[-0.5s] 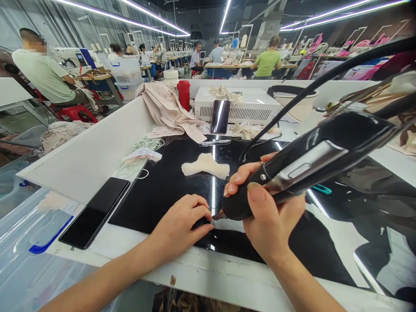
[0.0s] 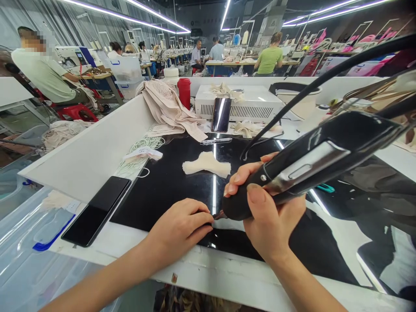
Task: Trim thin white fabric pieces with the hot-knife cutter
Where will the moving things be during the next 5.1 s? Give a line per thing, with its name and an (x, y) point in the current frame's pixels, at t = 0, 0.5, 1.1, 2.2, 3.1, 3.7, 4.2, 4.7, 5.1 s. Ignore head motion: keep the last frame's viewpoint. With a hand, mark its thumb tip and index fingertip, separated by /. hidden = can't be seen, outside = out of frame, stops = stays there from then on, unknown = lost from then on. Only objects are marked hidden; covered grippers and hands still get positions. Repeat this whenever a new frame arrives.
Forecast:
black hot-knife cutter: (309, 161) (307, 162) (314, 174) (354, 161) (344, 176) (339, 189) (342, 193) (402, 170) (381, 169)
thin white fabric piece: (231, 224) (230, 225) (226, 228) (252, 227) (244, 231) (231, 228) (238, 220) (233, 212) (231, 215)
left hand: (209, 225)/(213, 225) (209, 227)/(214, 226) (208, 224)/(212, 224) (225, 240)/(241, 216) (227, 252)/(242, 214) (229, 256)/(247, 213) (222, 227)/(220, 227) (209, 198)/(219, 203) (231, 231)/(238, 215)
right hand: (247, 181)/(265, 168) (244, 182)/(264, 177) (247, 189)/(261, 174) (285, 175)/(305, 158) (279, 188)/(295, 170) (274, 204)/(284, 179) (309, 187)/(321, 168) (307, 176)/(330, 161) (301, 180)/(317, 163)

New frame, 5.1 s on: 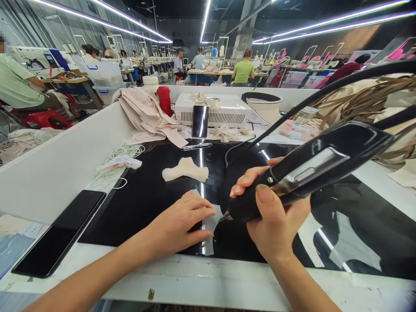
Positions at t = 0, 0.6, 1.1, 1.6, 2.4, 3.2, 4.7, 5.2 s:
black hot-knife cutter: (309, 169) (310, 179) (307, 199) (322, 195) (313, 169) (320, 178) (339, 172) (343, 170)
thin white fabric piece: (211, 218) (209, 219) (210, 220) (215, 218) (223, 216) (220, 219) (221, 222) (221, 222)
left hand: (211, 235)/(217, 218) (214, 261)/(222, 224) (214, 261)/(226, 225) (211, 246)/(219, 219) (212, 242)/(219, 228) (210, 243)/(220, 233) (215, 250)/(226, 228) (216, 250)/(226, 227)
right hand: (256, 182)/(270, 165) (255, 194)/(269, 174) (265, 215)/(270, 186) (275, 209)/(285, 183) (256, 182)/(275, 167) (259, 193)/(276, 175) (279, 181)/(298, 167) (283, 177)/(301, 166)

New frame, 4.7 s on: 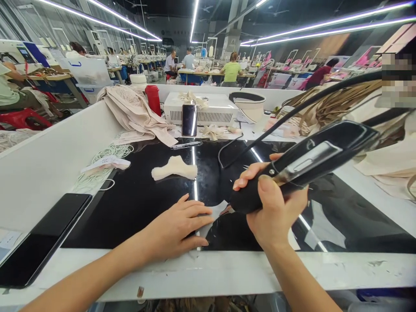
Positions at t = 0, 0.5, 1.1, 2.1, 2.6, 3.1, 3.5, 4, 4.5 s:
black hot-knife cutter: (304, 163) (308, 161) (298, 159) (315, 144) stops
thin white fabric piece: (209, 217) (210, 217) (209, 217) (192, 225) (180, 181) (178, 168) (176, 165) stops
left hand: (205, 244)/(215, 222) (205, 245)/(216, 222) (204, 243)/(215, 223) (182, 208)/(184, 202) (182, 182)/(180, 171) (173, 163)/(174, 161) (171, 162)/(169, 159) (198, 189)/(195, 185) (254, 239)/(256, 242)
right hand: (257, 174)/(274, 161) (261, 170)/(276, 160) (259, 166)/(275, 157) (185, 207)/(189, 201) (195, 184)/(193, 189) (182, 166)/(184, 162) (173, 192)/(176, 192) (304, 241)/(292, 235) (289, 238)/(280, 240)

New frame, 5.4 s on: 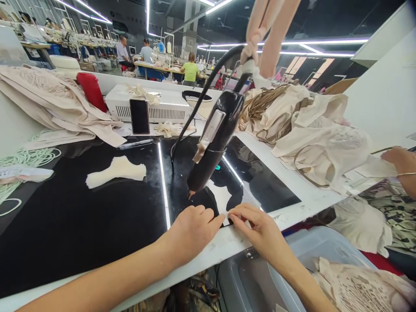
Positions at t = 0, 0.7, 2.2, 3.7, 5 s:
thin white fabric piece: (220, 199) (241, 188) (170, 235) (157, 236) (162, 210)
left hand: (214, 226)/(220, 219) (222, 233)/(223, 219) (167, 218)/(162, 222) (161, 209)/(157, 225) (151, 222)/(156, 209)
right hand: (231, 214)/(227, 221) (243, 149)/(246, 154) (193, 224)/(189, 217) (174, 231)/(171, 235) (244, 216)/(235, 213)

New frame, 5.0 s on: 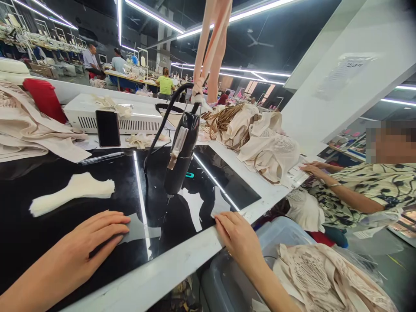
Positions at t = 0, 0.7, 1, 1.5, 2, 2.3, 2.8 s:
sheer white fabric piece: (220, 204) (220, 204) (220, 204) (224, 196) (231, 183) (194, 217) (133, 257)
left hand: (122, 244)/(129, 229) (124, 242)/(131, 230) (123, 243)/(130, 230) (123, 240)/(130, 229) (123, 239)/(131, 228) (125, 243)/(136, 230) (139, 263)/(146, 242)
right hand: (218, 220)/(211, 218) (218, 221)/(212, 222) (219, 220)/(213, 221) (234, 187)/(230, 193) (246, 176)/(244, 177) (218, 201)/(212, 213) (146, 228)/(137, 253)

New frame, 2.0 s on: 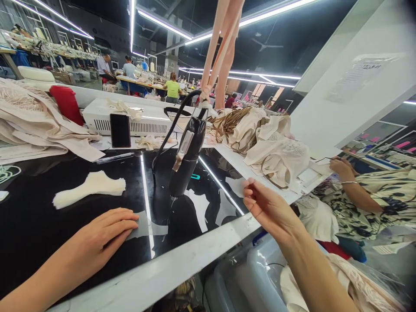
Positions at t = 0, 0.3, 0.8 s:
sheer white fabric piece: (237, 185) (200, 216) (140, 250)
left hand: (132, 234)/(139, 225) (135, 237)/(144, 226) (148, 256)/(154, 238)
right hand: (252, 179)/(250, 180) (225, 201)/(218, 213) (156, 223)/(147, 246)

